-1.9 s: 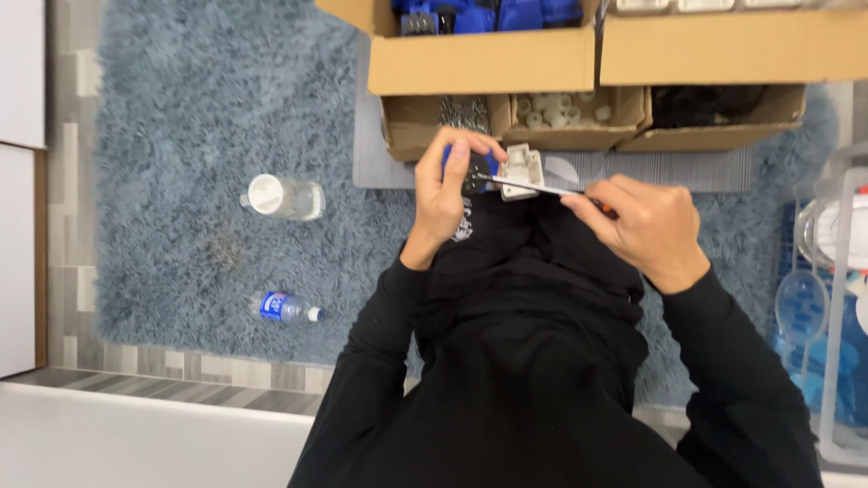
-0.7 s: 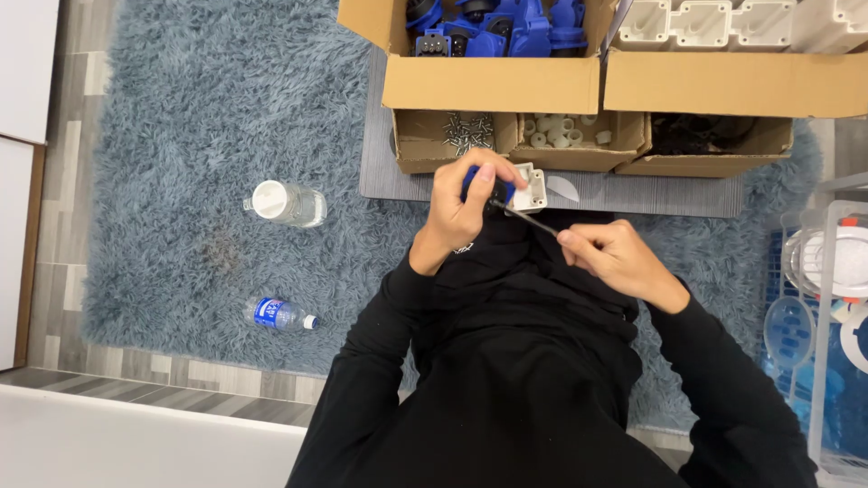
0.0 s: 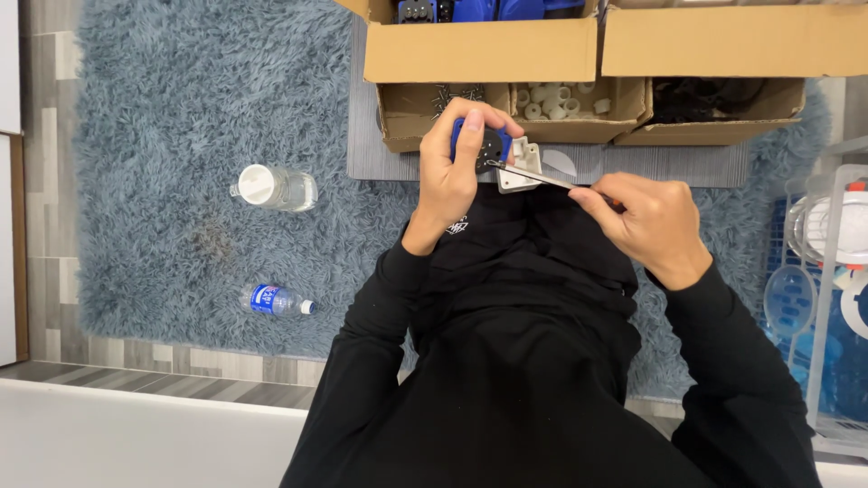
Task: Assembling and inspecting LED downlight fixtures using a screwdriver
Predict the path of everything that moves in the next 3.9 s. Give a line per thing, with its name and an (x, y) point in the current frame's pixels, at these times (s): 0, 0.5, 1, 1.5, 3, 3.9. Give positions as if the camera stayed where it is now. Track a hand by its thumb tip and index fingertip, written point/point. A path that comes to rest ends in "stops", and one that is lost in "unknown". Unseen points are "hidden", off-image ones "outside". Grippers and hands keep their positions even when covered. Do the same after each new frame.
orange-handled screwdriver: (580, 190) (584, 187) (578, 208) (539, 249) (552, 254) (552, 254)
blue flip-lid socket: (484, 146) (493, 152) (488, 166) (475, 163) (540, 219) (546, 224)
left hand: (474, 114)/(500, 128) (492, 113)/(515, 136) (494, 138)/(512, 152) (497, 189)/(485, 133) (517, 194)/(553, 194) (530, 201)/(559, 209)
right hand: (579, 190)/(599, 205) (580, 186)/(608, 197) (572, 201)/(594, 224) (535, 253)/(539, 246) (551, 249)/(555, 199) (605, 223)/(571, 208)

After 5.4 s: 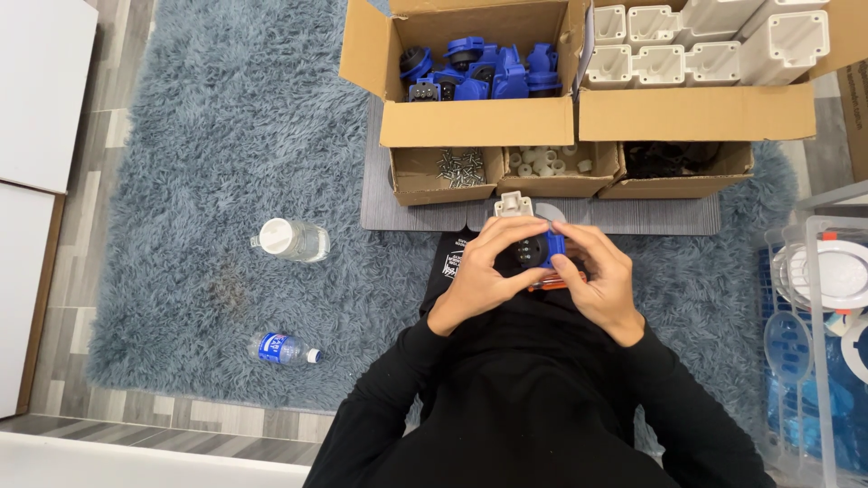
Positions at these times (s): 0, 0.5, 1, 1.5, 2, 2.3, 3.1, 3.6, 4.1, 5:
blue flip-lid socket: (537, 251) (537, 244) (540, 244) (539, 243) (546, 244) (542, 244) (539, 244) (534, 255) (530, 254) (518, 251)
left hand: (552, 270)/(549, 224) (545, 267)/(534, 212) (539, 262)/(531, 211) (545, 261)/(538, 222) (544, 264)/(539, 234) (540, 268)/(527, 232) (543, 266)/(536, 227) (523, 251)/(536, 237) (544, 277)/(535, 228) (536, 273)/(519, 231)
right hand: (558, 254)/(559, 221) (559, 254)/(563, 227) (559, 250)/(561, 231) (538, 258)/(549, 221) (576, 242)/(559, 220) (602, 232)/(562, 220) (542, 254)/(552, 222) (550, 250)/(547, 229) (542, 264)/(542, 235) (540, 263)/(541, 235)

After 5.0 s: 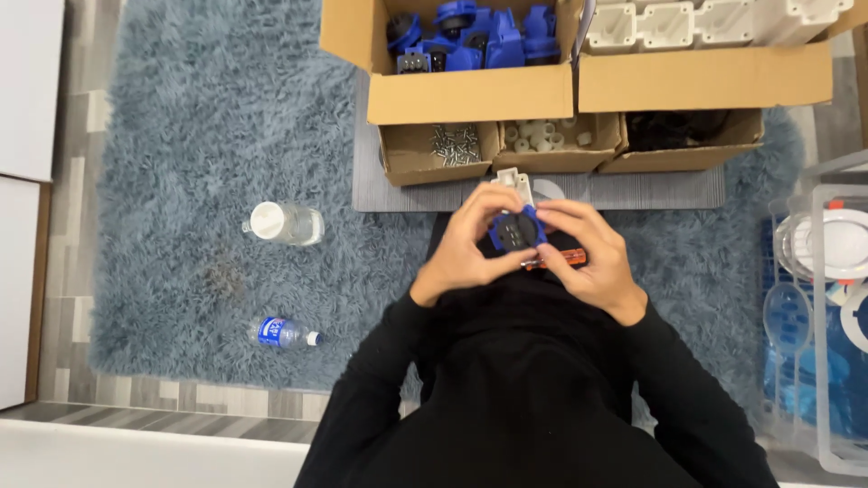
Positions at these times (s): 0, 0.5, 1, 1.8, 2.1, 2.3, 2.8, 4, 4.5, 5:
white square plastic housing: (511, 186) (511, 186) (538, 194) (600, 211) (600, 207) (604, 200) (614, 199) (521, 181) stops
right hand: (539, 243)/(540, 214) (531, 227)/(535, 199) (502, 228)/(530, 207) (559, 241)/(613, 207) (566, 236)/(605, 208) (564, 240)/(603, 205) (600, 249)/(602, 205) (526, 198)/(520, 194) (516, 198)/(511, 197) (516, 200)/(512, 199)

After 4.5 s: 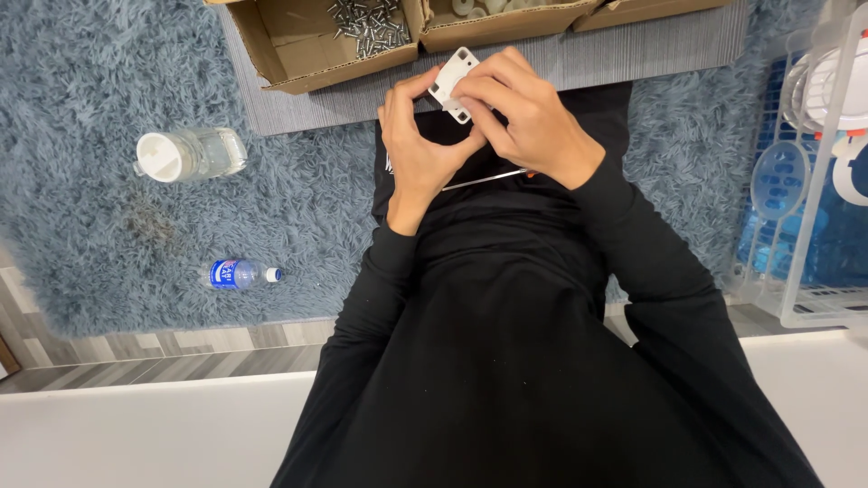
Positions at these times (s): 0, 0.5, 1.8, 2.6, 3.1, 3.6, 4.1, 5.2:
white square plastic housing: (457, 84) (458, 83) (469, 95) outside outside outside outside outside
round downlight body with orange clips: hidden hidden hidden hidden hidden hidden outside (566, 178)
white downlight trim ring: (838, 89) (838, 89) (838, 89) (838, 89) (838, 89) (838, 89) outside (545, 173)
frosted round diffuser disc: (841, 89) (841, 89) (841, 89) (841, 89) (841, 89) (841, 89) outside (539, 177)
left hand: (480, 115)/(438, 76) (480, 115)/(438, 77) (478, 128)/(449, 75) outside outside outside (675, 87)/(679, 11) (569, 230)/(541, 114)
right hand: (463, 98)/(456, 97) (463, 99)/(457, 99) (493, 66)/(475, 51) (590, 84)/(572, 75) (849, 68)/outside outside outside (583, 172)/(548, 122)

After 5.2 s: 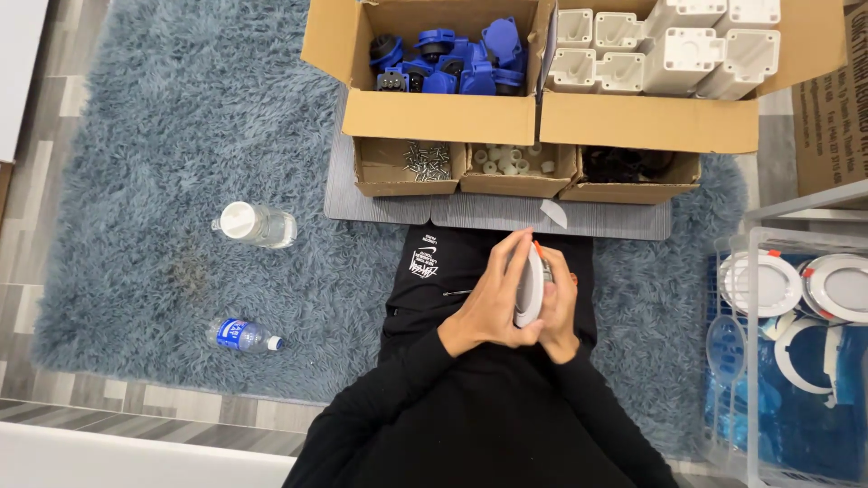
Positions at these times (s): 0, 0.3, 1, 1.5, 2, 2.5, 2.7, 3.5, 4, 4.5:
round downlight body with orange clips: (541, 278) (525, 270) (531, 253) (495, 223) stops
white downlight trim ring: (529, 285) (513, 272) (443, 256) (427, 259) (463, 270) (459, 257) (456, 252) (482, 249) (487, 258) (491, 248)
frosted round diffuser disc: (523, 285) (509, 272) (444, 256) (428, 258) (465, 272) (517, 212) (516, 168) stops
left hand: (542, 326)/(528, 237) (523, 292)/(512, 230) (417, 246)/(456, 218) (404, 256)/(415, 236) (439, 271)/(452, 261) (444, 269)/(455, 240) (439, 265)/(448, 236) (436, 260)/(443, 219) (450, 263)/(449, 255) (458, 263)/(453, 245)
right hand: (554, 282)/(534, 249) (530, 275)/(522, 245) (540, 265)/(549, 226) (496, 246)/(517, 222) (504, 265)/(519, 233) (538, 212)/(543, 207) (527, 187)/(532, 171) (499, 260)/(498, 247) (508, 250)/(511, 240) (523, 252)/(527, 236)

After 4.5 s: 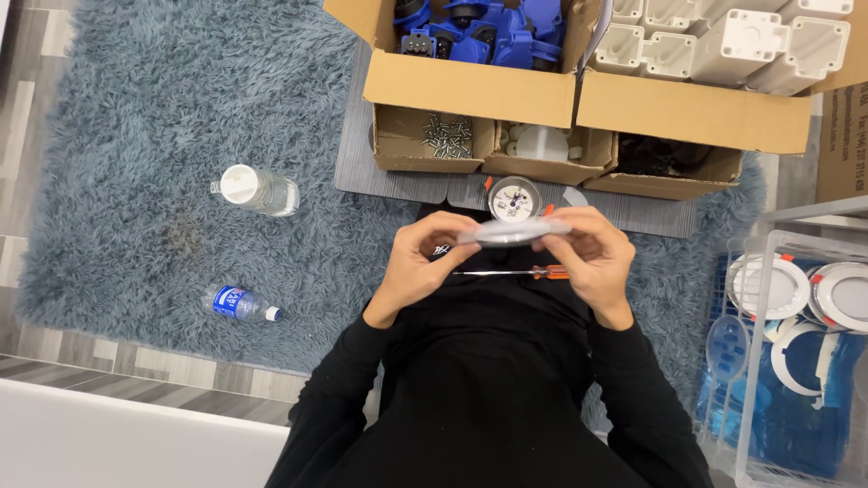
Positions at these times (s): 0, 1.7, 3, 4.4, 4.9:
orange-handled screwdriver: (536, 272) (605, 265) (598, 174) (584, 164) (571, 175)
right hand: (546, 238)/(552, 222) (634, 281)/(654, 269) (636, 171)/(676, 136) (597, 164)/(657, 129) (583, 176)/(634, 134)

